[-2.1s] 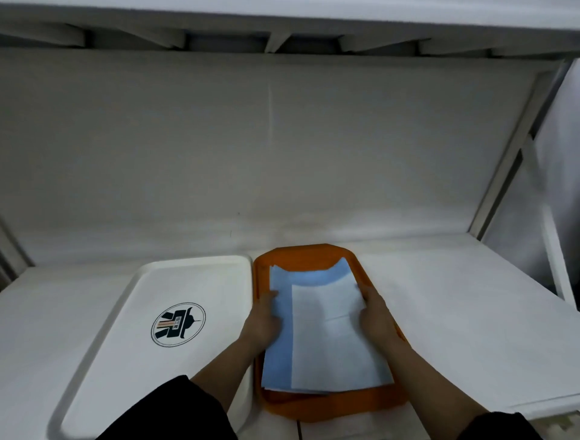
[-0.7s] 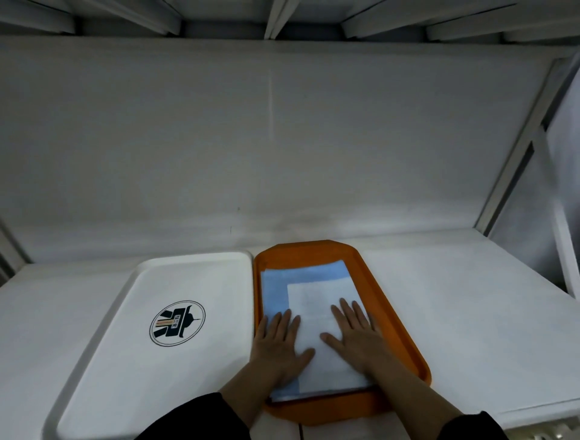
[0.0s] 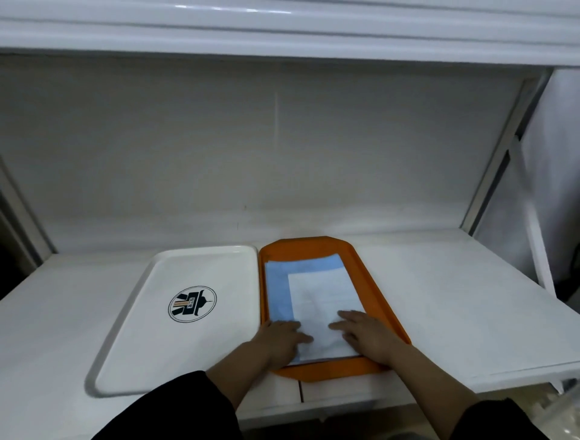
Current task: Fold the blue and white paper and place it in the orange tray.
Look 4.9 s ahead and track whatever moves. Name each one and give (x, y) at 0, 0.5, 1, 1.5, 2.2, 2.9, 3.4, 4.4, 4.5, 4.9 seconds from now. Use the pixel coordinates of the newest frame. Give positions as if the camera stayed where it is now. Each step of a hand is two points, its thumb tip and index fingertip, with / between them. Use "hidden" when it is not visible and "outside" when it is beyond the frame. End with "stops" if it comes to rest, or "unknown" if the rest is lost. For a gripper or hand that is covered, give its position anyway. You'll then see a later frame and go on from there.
left hand: (294, 342)/(311, 332) (304, 347)/(308, 328) (312, 348)/(309, 332) (311, 352)/(311, 311) (304, 308)/(302, 307) (284, 284)/(285, 280) (275, 302)/(266, 279) (313, 313)/(307, 289) (312, 314)/(306, 289) (303, 320)/(287, 292)
right hand: (344, 331)/(329, 320) (359, 322)/(373, 312) (355, 321)/(362, 319) (360, 320)/(350, 307) (334, 316)/(332, 301) (345, 282)/(345, 280) (347, 296)/(354, 281) (314, 308)/(316, 287) (315, 308)/(318, 286) (324, 307)/(342, 287)

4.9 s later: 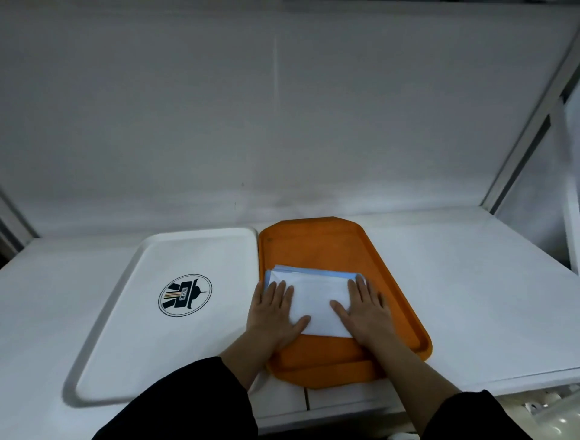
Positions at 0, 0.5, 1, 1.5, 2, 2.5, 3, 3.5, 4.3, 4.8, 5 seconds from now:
blue and white paper: (316, 301) (318, 304) (316, 302) (316, 292) (347, 296) (335, 300) (327, 311) (329, 310) (328, 301) (319, 300) (319, 300)
left hand: (308, 314)/(290, 281) (326, 335)/(320, 305) (328, 353)/(320, 314) (330, 342)/(322, 294) (342, 349)/(339, 295) (307, 320)/(315, 301) (306, 329)/(309, 327) (301, 311)/(299, 286) (303, 292)/(309, 263) (320, 292)/(309, 267) (318, 290)/(308, 266)
right hand: (332, 299)/(351, 275) (365, 290)/(362, 292) (354, 293)/(352, 300) (347, 298)/(346, 292) (349, 316)/(358, 308) (328, 331)/(343, 314) (352, 329)/(350, 321) (345, 308)/(350, 291) (345, 289)/(360, 270) (323, 292)/(322, 269) (323, 291)/(324, 267)

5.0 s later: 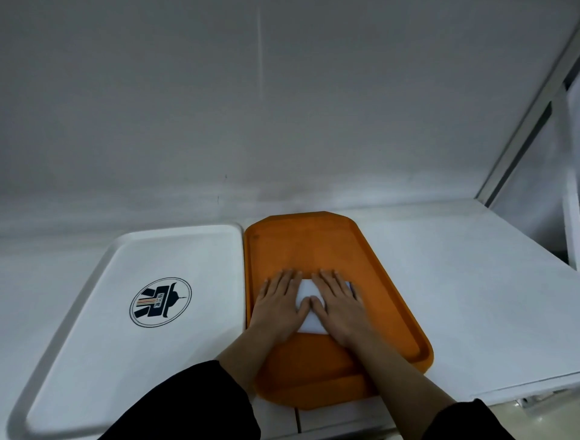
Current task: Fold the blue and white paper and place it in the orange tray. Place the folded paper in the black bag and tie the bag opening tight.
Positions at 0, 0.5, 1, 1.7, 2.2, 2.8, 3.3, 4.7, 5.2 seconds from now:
blue and white paper: (311, 305) (311, 305) (310, 304) (301, 300) (282, 319) outside outside outside outside
left hand: (309, 294)/(299, 267) (304, 309)/(298, 277) (300, 334)/(296, 288) (273, 309)/(281, 281) (246, 302)/(231, 291) outside/(126, 439) outside outside outside
right hand: (315, 297)/(315, 267) (318, 307)/(319, 272) (304, 328)/(303, 288) (317, 304)/(305, 289) (290, 309)/(298, 286) outside/(214, 417) outside unknown

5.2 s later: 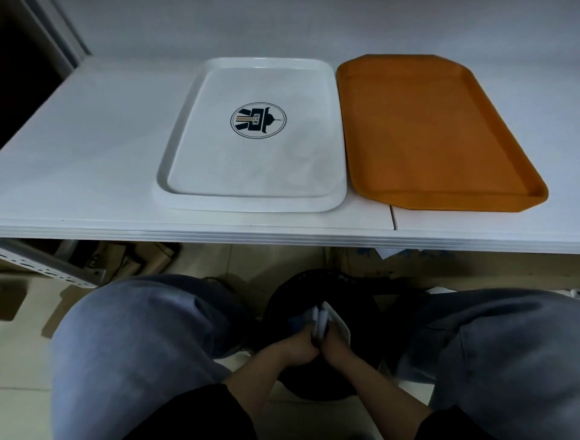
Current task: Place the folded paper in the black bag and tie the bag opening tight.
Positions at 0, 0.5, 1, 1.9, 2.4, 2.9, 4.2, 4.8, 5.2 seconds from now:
blue and white paper: (314, 327) (307, 317) (316, 328) (316, 336) stops
black bag with blue drawstrings: (322, 334) (322, 334) (322, 334) (327, 342) (325, 351) (326, 349) (326, 343) (322, 345) (323, 347)
left hand: (318, 339)/(319, 318) (315, 341)/(315, 331) (310, 321)/(314, 335) (336, 283)/(330, 255) (325, 281)/(327, 273) (325, 293)/(320, 282) (284, 299)/(279, 285) (270, 312)/(262, 312) (275, 357)/(277, 361)
right hand: (315, 331)/(317, 320) (314, 335)/(314, 338) (331, 318)/(322, 320) (374, 291)/(366, 299) (365, 300)/(352, 301) (364, 285)/(364, 286) (390, 308)/(389, 296) (384, 322)/(386, 315) (376, 365)/(375, 350)

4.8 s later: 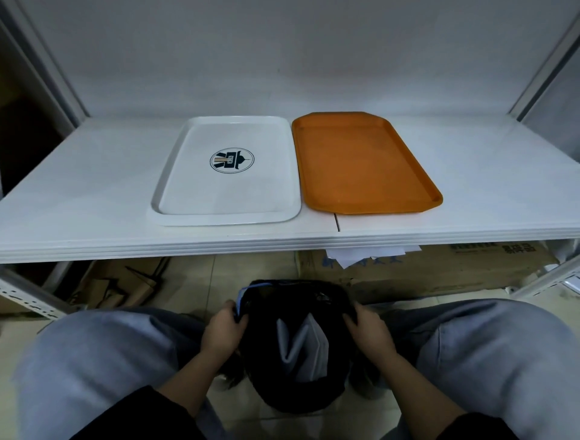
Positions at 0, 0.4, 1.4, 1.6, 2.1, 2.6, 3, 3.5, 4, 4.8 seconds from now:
left hand: (247, 312)/(240, 313) (254, 353)/(255, 356) (229, 357)/(230, 365) (220, 329)/(222, 339) (242, 302)/(236, 301) (228, 302)/(226, 300) (238, 293)/(236, 292) (236, 294)/(232, 300) (246, 257)/(240, 262) (248, 225)/(245, 235)
right hand: (343, 311)/(345, 307) (341, 351)/(340, 341) (364, 353)/(366, 355) (363, 335)/(359, 333) (341, 288)/(350, 289) (351, 286)/(354, 279) (312, 274)/(315, 265) (235, 305)/(247, 262) (236, 294)/(243, 298) (262, 296)/(263, 300)

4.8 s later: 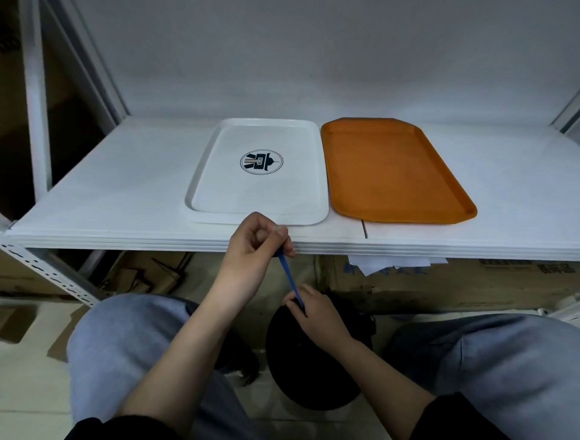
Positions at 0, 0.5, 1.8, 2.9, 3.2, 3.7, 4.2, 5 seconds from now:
black bag with blue drawstrings: (315, 347) (318, 345) (319, 345) (322, 344) (322, 342) (325, 351) stops
left hand: (282, 227)/(279, 237) (270, 228)/(268, 235) (284, 222)/(282, 235) (271, 233)/(263, 242) (280, 242)/(267, 226) (337, 318)/(332, 275) (344, 316)/(331, 317) (313, 266)/(291, 281)
right hand: (286, 298)/(286, 301) (326, 277)/(330, 276) (351, 320)/(349, 325) (374, 309)/(375, 292) (368, 289)/(375, 284) (363, 262)/(357, 258) (366, 252)/(356, 242) (363, 248)/(354, 234)

